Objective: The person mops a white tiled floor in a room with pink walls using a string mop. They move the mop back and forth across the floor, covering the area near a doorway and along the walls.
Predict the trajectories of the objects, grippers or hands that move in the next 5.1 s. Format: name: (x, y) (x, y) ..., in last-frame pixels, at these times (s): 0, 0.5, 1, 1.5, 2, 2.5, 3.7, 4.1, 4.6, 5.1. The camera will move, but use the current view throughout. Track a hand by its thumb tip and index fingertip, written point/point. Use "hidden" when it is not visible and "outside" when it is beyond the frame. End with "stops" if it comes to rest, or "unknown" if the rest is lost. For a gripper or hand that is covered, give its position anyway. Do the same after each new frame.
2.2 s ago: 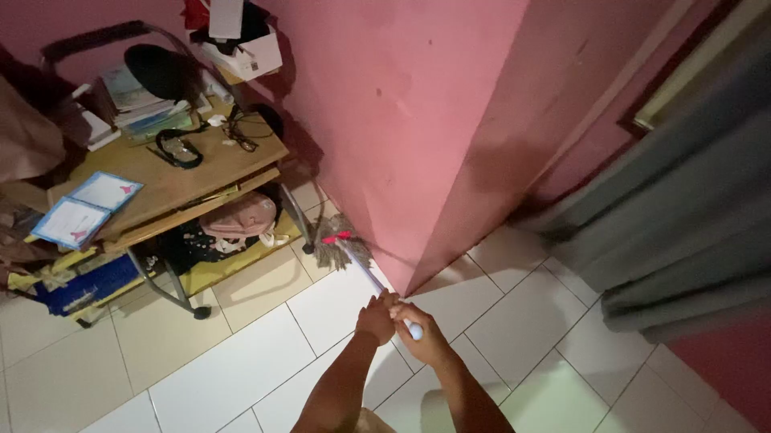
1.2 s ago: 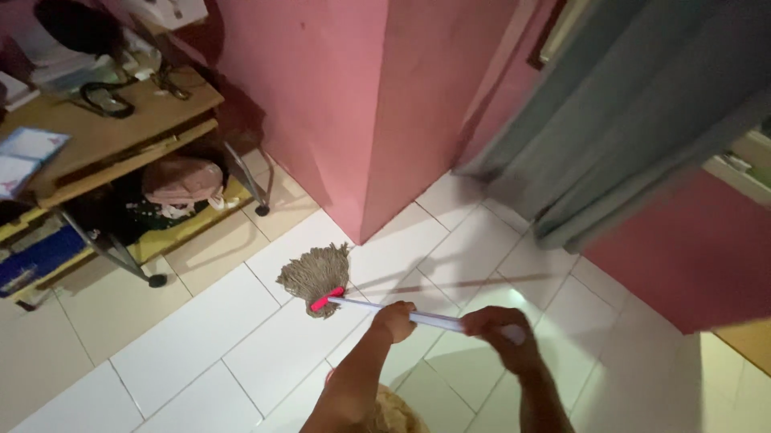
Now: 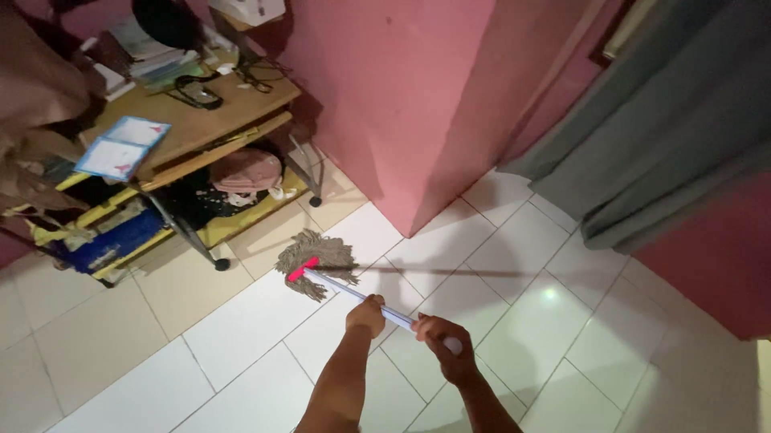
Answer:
string mop with pale blue handle and red clamp: (345, 289) (277, 270) (307, 301) (395, 355) outside outside (354, 405) (310, 398) outside outside
left hand: (373, 313)/(382, 303) (310, 320)/(321, 298) (358, 327)/(361, 312) (428, 384)/(441, 367) outside outside (403, 420)/(405, 414) (362, 406)/(357, 400) outside outside
right hand: (427, 332)/(426, 346) (326, 328)/(331, 334) (412, 342)/(401, 352) outside outside outside outside outside outside outside

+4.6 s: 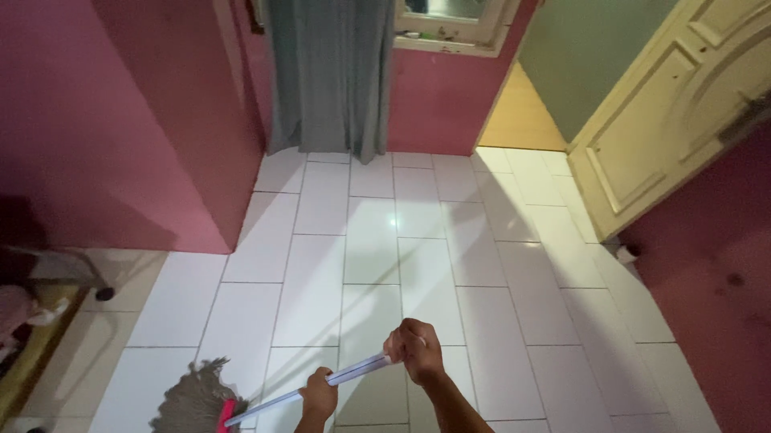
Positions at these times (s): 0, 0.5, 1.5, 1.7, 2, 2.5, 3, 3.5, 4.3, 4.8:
string mop with pale blue handle and red clamp: (276, 402) (381, 372) (461, 404) (425, 399) (372, 393) (259, 414) outside outside outside outside
left hand: (333, 380)/(333, 374) (418, 368)/(423, 361) (528, 412)/(511, 405) (488, 402)/(476, 400) (429, 385)/(419, 387) (323, 395)/(316, 397) (286, 422)/(284, 421) (361, 423)/(359, 413) outside/(506, 427) outside
right hand: (395, 327)/(407, 350) (516, 353)/(535, 376) (694, 383)/(691, 410) (628, 376)/(630, 397) (529, 355)/(545, 379) (383, 370)/(392, 385) (343, 400)/(353, 414) (453, 404)/(468, 428) outside outside

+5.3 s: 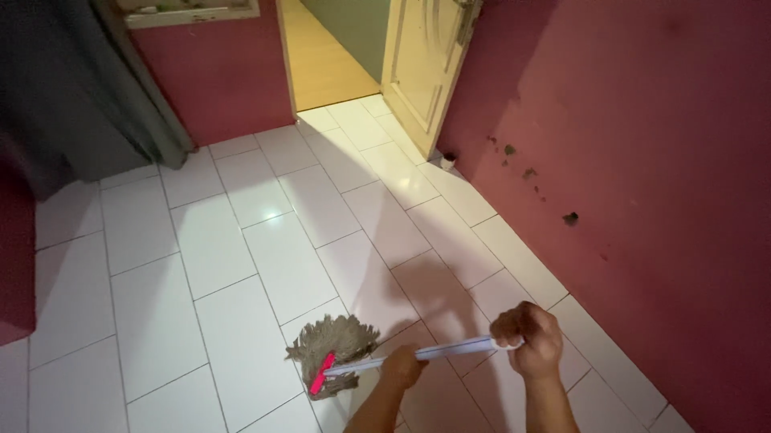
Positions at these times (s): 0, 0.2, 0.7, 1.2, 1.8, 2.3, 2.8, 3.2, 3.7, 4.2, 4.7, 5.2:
string mop with pale blue handle and red clamp: (366, 364) (337, 373) (225, 427) outside outside outside (360, 382) (414, 337) (470, 350) (418, 364) (316, 405) outside
left hand: (427, 361)/(422, 362) (398, 363)/(390, 348) (300, 389)/(294, 394) outside outside (315, 417)/(314, 407) (385, 375)/(388, 362) (430, 356)/(436, 346) (502, 361)/(499, 358) (465, 364)/(448, 361) (378, 376)/(370, 369) (282, 411)/(280, 416)
right hand: (515, 316)/(522, 339) (469, 318)/(483, 335) (324, 364)/(346, 368) outside outside (371, 378)/(387, 390) (478, 363)/(495, 385) (545, 368)/(546, 390) (678, 352)/(640, 371) (598, 338)/(596, 361) (457, 346)/(465, 365) (312, 387)/(329, 401)

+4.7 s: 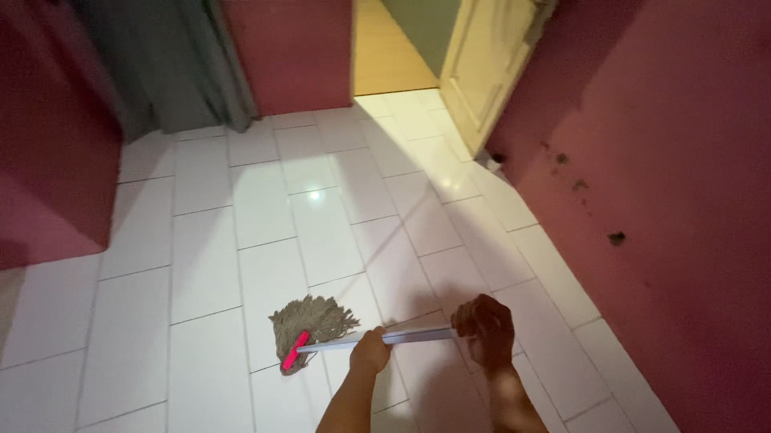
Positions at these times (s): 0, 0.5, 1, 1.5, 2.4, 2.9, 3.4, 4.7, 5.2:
string mop with pale blue handle and red clamp: (335, 345) (236, 372) (132, 429) outside (227, 375) (342, 300) (405, 284) (354, 219) (318, 219)
left hand: (392, 341)/(386, 335) (303, 350)/(300, 355) (222, 383)/(219, 391) outside (287, 337)/(272, 344) (380, 306)/(373, 298) (438, 301)/(427, 290) (378, 246)/(378, 240) (354, 224)/(346, 235)
right hand: (473, 305)/(477, 326) (339, 313)/(351, 330) (226, 348)/(233, 362) (159, 404)/(169, 416) (301, 310)/(312, 321) (414, 282)/(414, 296) (506, 273)/(502, 292) (416, 191)/(415, 211) (383, 146)/(386, 160)

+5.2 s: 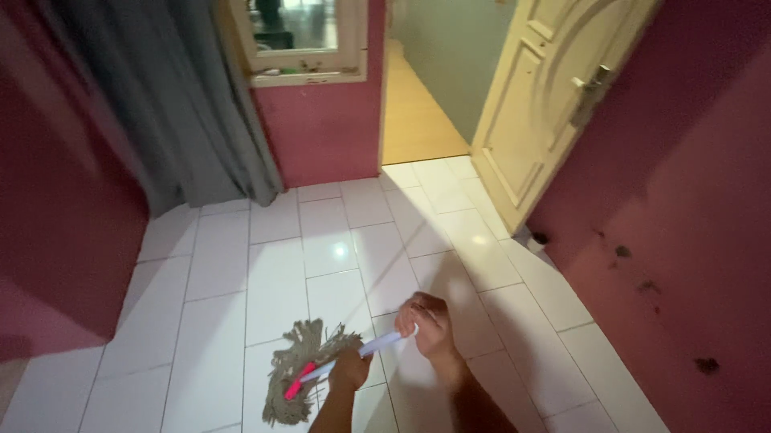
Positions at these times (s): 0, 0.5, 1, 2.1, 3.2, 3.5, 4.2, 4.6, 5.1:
string mop with pale blue handle and red clamp: (324, 369) (289, 412) (362, 388) (473, 323) (339, 304) (275, 338) (242, 424) (280, 373) (340, 284)
left hand: (372, 351)/(362, 361) (332, 382)/(327, 387) (391, 370)/(382, 364) (512, 336)/(507, 339) (381, 315)/(376, 315) (325, 340)/(319, 339) (281, 403)/(273, 410) (310, 364)/(305, 362) (363, 311)/(362, 302)
right hand: (407, 305)/(411, 324) (385, 343)/(391, 352) (464, 322)/(476, 334) (607, 297)/(608, 316) (429, 270)/(433, 287) (368, 289)/(372, 297) (307, 314)/(324, 321) (351, 278)/(362, 291) (416, 239)/(421, 257)

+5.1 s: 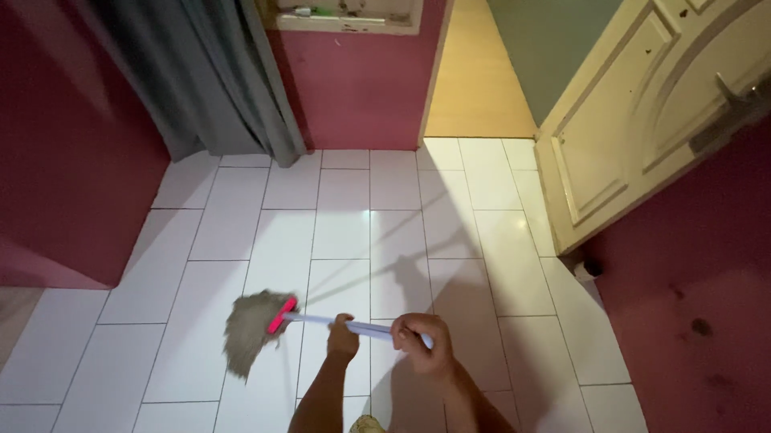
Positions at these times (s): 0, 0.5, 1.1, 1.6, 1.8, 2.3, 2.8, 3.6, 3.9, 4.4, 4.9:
string mop with pale blue handle and red clamp: (314, 319) (431, 292) (444, 279) (426, 240) (422, 238) (414, 261) (357, 243) (186, 296) (172, 326) (235, 302) (333, 247)
left hand: (351, 330)/(353, 318) (458, 315)/(461, 312) (469, 313)/(473, 306) (466, 298)/(466, 280) (453, 300)/(458, 278) (470, 293)/(467, 294) (408, 274)/(409, 268) (256, 298)/(255, 293) (252, 309)/(246, 313) (295, 294)/(293, 291) (376, 265)/(374, 257)
right hand: (398, 327)/(402, 350) (513, 335)/(513, 353) (538, 341)/(535, 353) (487, 290)/(483, 301) (482, 289)/(477, 300) (562, 284)/(562, 303) (469, 273)/(464, 270) (278, 266)/(277, 273) (266, 271)/(265, 280) (323, 249)/(325, 261) (419, 231)/(417, 245)

